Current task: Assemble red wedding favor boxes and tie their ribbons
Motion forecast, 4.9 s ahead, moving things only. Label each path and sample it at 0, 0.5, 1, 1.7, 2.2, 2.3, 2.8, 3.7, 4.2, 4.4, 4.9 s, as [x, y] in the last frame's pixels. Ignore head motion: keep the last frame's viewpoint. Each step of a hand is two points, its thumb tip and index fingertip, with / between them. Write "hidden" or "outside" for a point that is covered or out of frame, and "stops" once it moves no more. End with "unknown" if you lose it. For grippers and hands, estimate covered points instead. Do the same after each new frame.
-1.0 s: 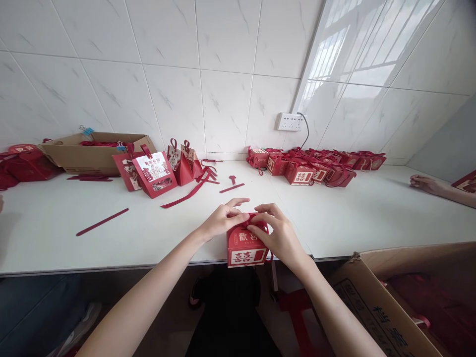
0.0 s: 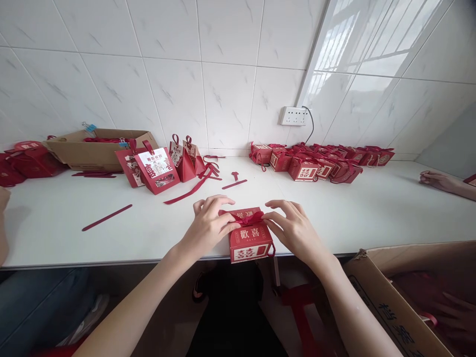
left hand: [237, 222]/[230, 226] [237, 215]/[220, 235] [240, 216]/[232, 227] [236, 221]/[228, 228] [235, 222]/[228, 228] [235, 224]/[228, 228] [236, 225]/[251, 221] stops
right hand: [268, 218]/[264, 220] [271, 211]/[278, 231] [255, 215]/[264, 228] [265, 218]/[275, 227] [237, 211]/[242, 217] [239, 209]/[243, 215] [259, 196]/[260, 202] [272, 221]/[277, 237] [261, 210]/[272, 235] [260, 216]/[271, 238] [263, 200]/[271, 213]

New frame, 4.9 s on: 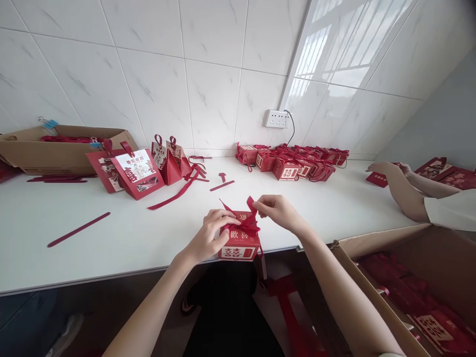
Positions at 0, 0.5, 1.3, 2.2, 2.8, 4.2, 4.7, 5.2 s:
right hand: [252, 204]/[260, 215] [246, 197]/[252, 209] [261, 211]/[269, 229] [262, 232]/[260, 233] [255, 228]/[256, 228] [255, 225]/[257, 227] [256, 223]/[258, 223] [263, 231]/[263, 233]

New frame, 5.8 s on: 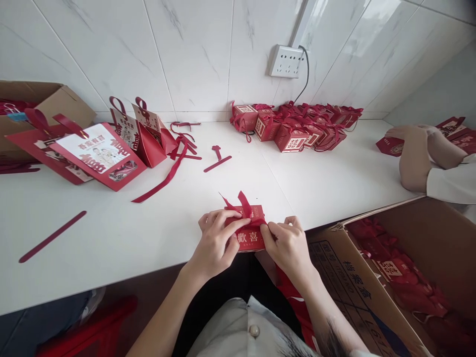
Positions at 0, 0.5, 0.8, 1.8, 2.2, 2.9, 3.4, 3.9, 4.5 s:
left hand: [232, 233]/[249, 221] [232, 233]/[247, 222] [232, 227]/[218, 246] [235, 228]/[221, 244] [232, 231]/[218, 244] [231, 233]/[221, 240] [231, 233]/[249, 227] [231, 233]/[248, 227] [230, 233]/[253, 225]
right hand: [266, 221]/[274, 245] [274, 220]/[279, 239] [264, 219]/[277, 241] [266, 220]/[278, 238] [268, 219]/[277, 236] [246, 216]/[250, 212] [248, 209]/[247, 210] [255, 200]/[257, 211] [259, 193]/[259, 203]

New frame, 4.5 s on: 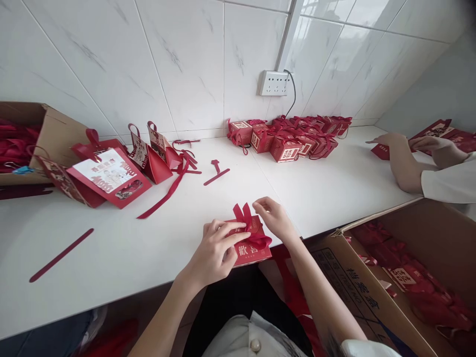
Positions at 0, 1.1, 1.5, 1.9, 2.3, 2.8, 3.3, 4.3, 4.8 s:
left hand: [230, 244]/[252, 235] [231, 245]/[250, 235] [230, 245]/[250, 235] [230, 245]/[250, 235] [231, 245]/[250, 234] [237, 248]/[252, 235] [239, 248]/[251, 236] [233, 237]/[216, 255] [234, 237]/[221, 253]
right hand: [256, 204]/[257, 213] [266, 236]/[269, 239] [259, 238]/[256, 225] [267, 239]/[261, 228] [269, 234]/[266, 229] [262, 233]/[257, 232] [261, 236]/[257, 230] [263, 227]/[270, 240] [268, 224]/[265, 228]

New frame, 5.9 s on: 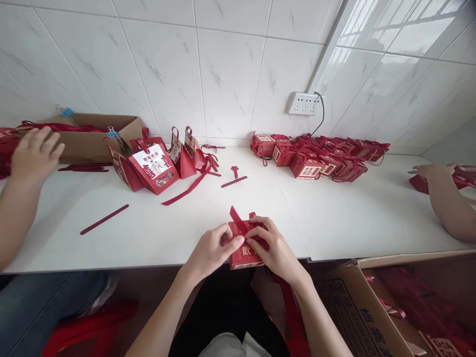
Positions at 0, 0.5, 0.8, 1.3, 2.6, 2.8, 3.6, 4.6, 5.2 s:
red wedding favor box with ribbon bow: [246, 245] [244, 245] [245, 244] [247, 243] [251, 245] [249, 244] [233, 235] stops
left hand: [241, 237]/[228, 247] [238, 235]/[231, 247] [240, 237]/[227, 249] [238, 236]/[229, 250] [239, 238]/[229, 248] [235, 229]/[227, 237] [230, 227]/[229, 217] [237, 229]/[230, 218] [232, 228]/[228, 216]
right hand: [251, 239]/[245, 240] [251, 238]/[245, 239] [252, 239]/[245, 239] [262, 230]/[261, 228] [247, 227]/[251, 228] [254, 223]/[257, 229] [254, 238]/[254, 253] [256, 250]/[264, 265] [267, 244]/[268, 258]

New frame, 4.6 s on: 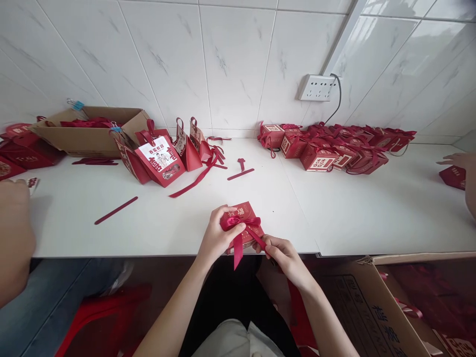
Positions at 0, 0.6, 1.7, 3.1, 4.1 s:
red wedding favor box with ribbon bow: [242, 228] [240, 227] [239, 226] [239, 227] [257, 233]
left hand: [243, 222]/[236, 211] [238, 221]/[234, 208] [224, 223]/[224, 230] [239, 219]/[227, 205] [237, 224]/[231, 232]
right hand: [263, 243]/[271, 259] [274, 237]/[275, 251] [253, 210]/[260, 224] [252, 210]/[259, 224] [263, 256]/[276, 207]

